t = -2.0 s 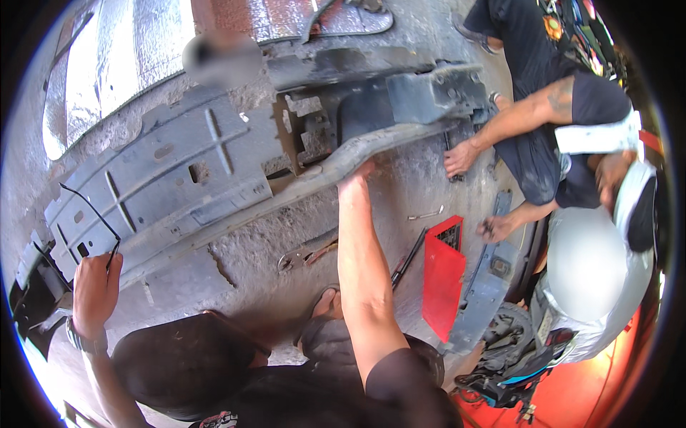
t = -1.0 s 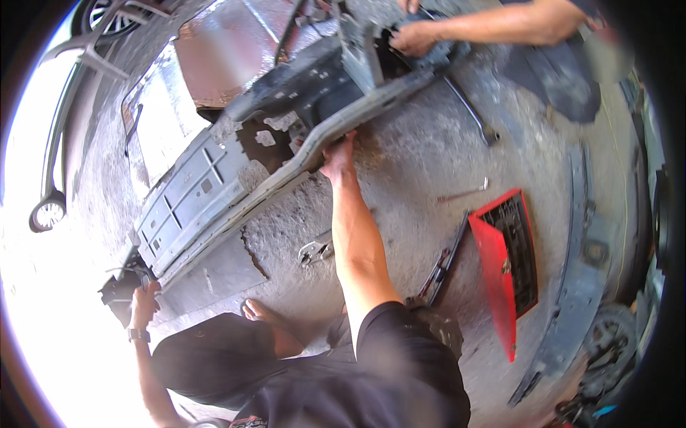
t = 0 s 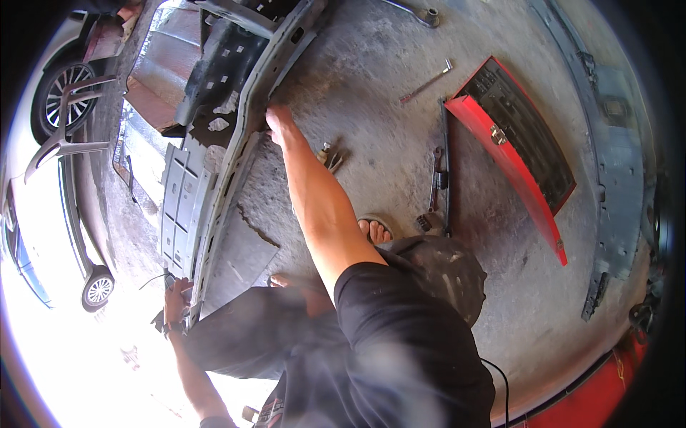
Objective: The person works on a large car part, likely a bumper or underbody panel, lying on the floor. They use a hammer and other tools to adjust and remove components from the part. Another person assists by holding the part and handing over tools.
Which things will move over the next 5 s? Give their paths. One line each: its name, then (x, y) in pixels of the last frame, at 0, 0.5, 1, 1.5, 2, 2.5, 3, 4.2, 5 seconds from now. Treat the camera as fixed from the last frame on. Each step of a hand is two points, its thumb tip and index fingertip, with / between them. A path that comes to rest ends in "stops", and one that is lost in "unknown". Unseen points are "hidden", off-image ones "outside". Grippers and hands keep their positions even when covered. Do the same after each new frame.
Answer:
large grey car bumper support panel: (211, 160) (218, 156) (222, 154) (232, 154) (229, 154) (226, 145) (223, 150) (217, 153) (202, 154)
black-framed glasses: (167, 281) (170, 278) (169, 252) (183, 249) (187, 249) (184, 243) (181, 241) (178, 236) (171, 233)
left hand: (178, 279)/(186, 281) (182, 274)/(192, 273) (179, 248)/(178, 252) (191, 234)/(185, 226) (192, 239)/(185, 226) (190, 235)/(184, 225) (191, 237)/(184, 224) (185, 233)/(184, 225) (191, 228)/(196, 225)
right hand: (268, 100)/(268, 104) (287, 71)/(290, 73) (296, 73)/(300, 71) (226, 105)/(223, 103) (227, 112)/(232, 106) (217, 87)/(229, 76) (302, 75)/(290, 79) (314, 69)/(300, 75) (331, 62)/(302, 67)

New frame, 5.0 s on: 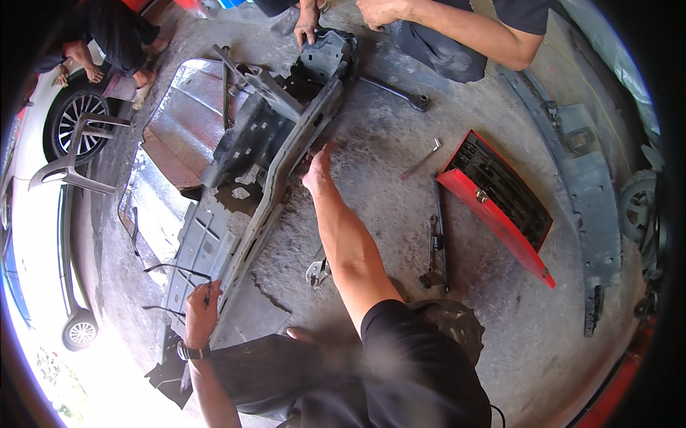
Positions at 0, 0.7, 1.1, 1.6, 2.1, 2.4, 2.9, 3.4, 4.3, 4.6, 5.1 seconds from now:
black-framed glasses: (193, 287) (211, 287) (169, 287) (183, 300) (185, 296) stops
left hand: (214, 285)/(218, 283) (234, 291)/(228, 297) (187, 289)/(185, 298) (201, 303)/(195, 308) (207, 307)/(195, 306) stops
right hand: (337, 145)/(312, 149) (333, 155)/(319, 158) (216, 233)/(219, 218) (218, 231)/(228, 201) (216, 227)/(233, 194) (216, 228)/(235, 196) (221, 220)/(237, 203) stops

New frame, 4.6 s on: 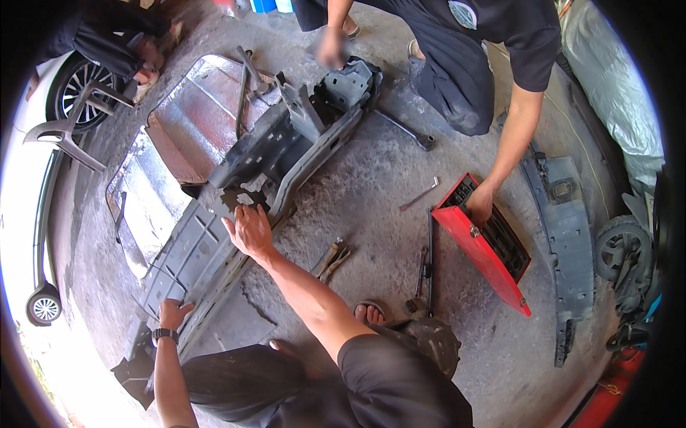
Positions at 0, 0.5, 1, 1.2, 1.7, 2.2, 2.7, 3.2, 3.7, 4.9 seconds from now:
large grey car bumper support panel: (227, 215) (229, 216) (227, 221) (228, 221) (236, 222) (236, 222) (232, 221) (245, 210) (228, 222) (228, 220)
black-framed glasses: (171, 291) (172, 291) (172, 293) (174, 292) (175, 295) (185, 298) (190, 299) (184, 297) (172, 290) (173, 289)
right hand: (226, 218)/(240, 210) (226, 219)/(240, 208) (225, 220)/(240, 209) (228, 218)/(242, 206) (241, 193)/(245, 198) (214, 156)/(235, 152) (216, 171)/(237, 160) (208, 169)/(221, 173) (233, 225)/(243, 227) (231, 229)/(247, 232)

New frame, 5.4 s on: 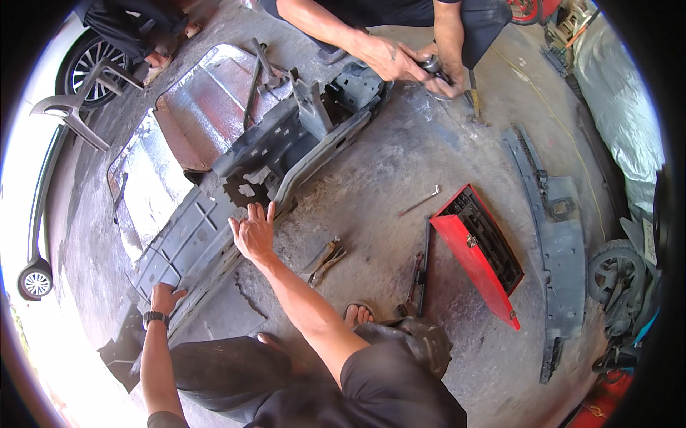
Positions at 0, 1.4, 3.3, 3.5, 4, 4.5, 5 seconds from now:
large grey car bumper support panel: (227, 212) (233, 214) (235, 214) (240, 216) (239, 217) (241, 215) (218, 216)
black-framed glasses: (166, 277) (169, 283) (160, 256) (164, 268) (164, 277) (162, 269) (150, 247)
left hand: (184, 295)/(172, 292) (185, 294)/(173, 297) (164, 255)/(161, 246) (167, 265)/(167, 247) (169, 268)/(166, 258) (165, 260)/(166, 250) (154, 253)/(155, 247)
right hand: (232, 219)/(246, 225) (227, 220)/(249, 223) (315, 163)/(337, 161) (307, 158)/(330, 162) (317, 155)/(337, 164) (336, 161)/(339, 169) (304, 199)/(298, 199)

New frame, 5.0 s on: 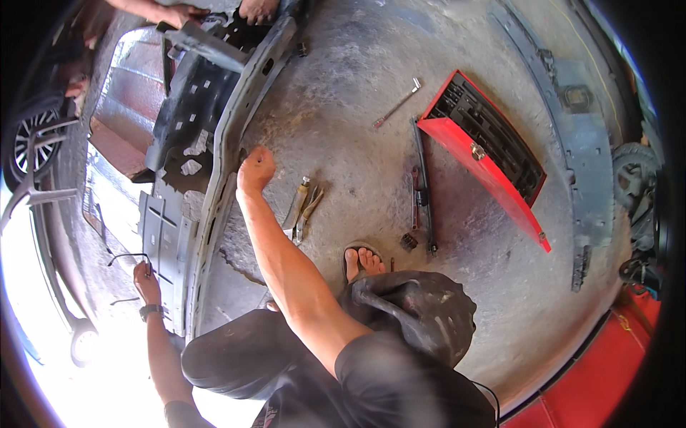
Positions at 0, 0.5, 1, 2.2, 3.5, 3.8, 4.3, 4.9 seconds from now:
black-framed glasses: (139, 265) (152, 283) (160, 286) stops
left hand: (146, 268)/(144, 262) (163, 285)/(161, 286) (181, 285)/(157, 281) (181, 285)/(164, 290) (181, 284)/(165, 289) (181, 284)/(167, 290) stops
right hand: (258, 145)/(254, 146) (198, 157)/(235, 137) (221, 158)/(242, 138) (218, 152)/(243, 135) stops

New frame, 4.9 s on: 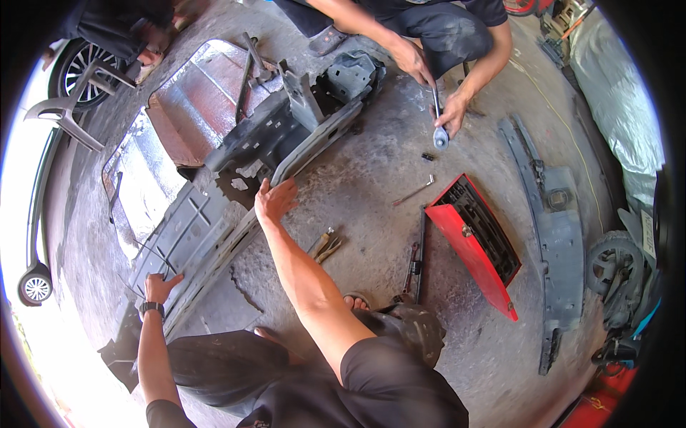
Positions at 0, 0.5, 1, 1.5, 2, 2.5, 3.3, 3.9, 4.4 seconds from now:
large grey car bumper support panel: (223, 205) (220, 205) (224, 207) (225, 205) (227, 205) (226, 204) (227, 207) (207, 209) (216, 215)
black-framed glasses: (159, 270) (161, 270) (159, 269) (159, 268) (160, 270) (160, 270) (161, 270) (132, 288) (149, 305)
left hand: (180, 278)/(163, 283) (181, 279)/(160, 277) (181, 279)/(162, 278) (183, 279)/(164, 278) (184, 278)/(164, 277) (183, 278)/(164, 278) (182, 279)/(163, 281) (156, 291)/(138, 285) (166, 305)/(155, 310)
right hand: (267, 180)/(293, 177) (265, 180)/(292, 178) (266, 179)/(295, 176) (268, 178)/(296, 175) (269, 178)/(296, 175) (269, 176)/(297, 174) (273, 178)/(292, 176) (222, 202)/(248, 179) (210, 223)/(225, 202)

